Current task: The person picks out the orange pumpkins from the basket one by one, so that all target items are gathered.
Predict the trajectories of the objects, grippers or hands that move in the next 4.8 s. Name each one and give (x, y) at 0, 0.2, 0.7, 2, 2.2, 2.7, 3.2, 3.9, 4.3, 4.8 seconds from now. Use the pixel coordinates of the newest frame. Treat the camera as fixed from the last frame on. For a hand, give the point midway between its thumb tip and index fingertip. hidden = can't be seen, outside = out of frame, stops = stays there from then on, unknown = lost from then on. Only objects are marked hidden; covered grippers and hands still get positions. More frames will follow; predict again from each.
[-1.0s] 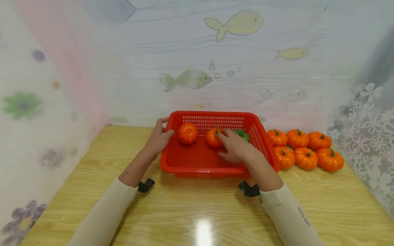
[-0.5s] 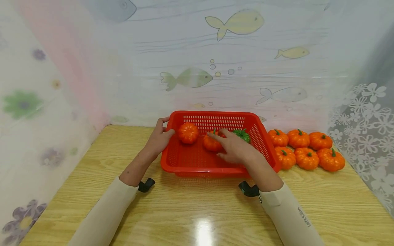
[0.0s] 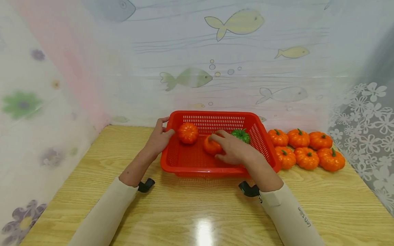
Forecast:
orange toy pumpkin: (213, 145) (214, 149) (217, 151) (233, 147) (239, 148) (259, 150) (281, 156) (299, 173) (294, 177) (289, 181)
right hand: (210, 149) (209, 151) (210, 153) (231, 147) (237, 148) (257, 152) (279, 157) (296, 175) (289, 179) (283, 183)

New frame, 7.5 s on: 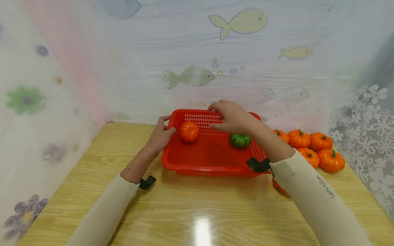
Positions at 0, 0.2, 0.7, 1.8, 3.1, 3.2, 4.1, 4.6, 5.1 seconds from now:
orange toy pumpkin: (189, 132) (189, 132) (189, 132) (187, 132) (209, 128) (213, 127) (261, 141) (287, 153) (309, 164)
right hand: (207, 120) (198, 122) (187, 128) (183, 131) (203, 129) (206, 129) (251, 141) (276, 150) (298, 162)

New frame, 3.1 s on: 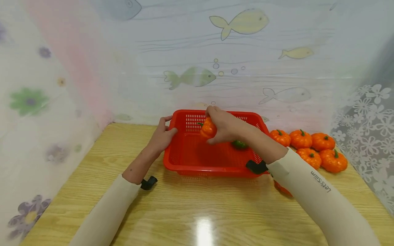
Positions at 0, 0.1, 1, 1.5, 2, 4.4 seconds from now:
orange toy pumpkin: (210, 128) (214, 127) (262, 141) (288, 153) (311, 164) hidden
right hand: (204, 129) (207, 129) (252, 141) (277, 150) (300, 162) unknown

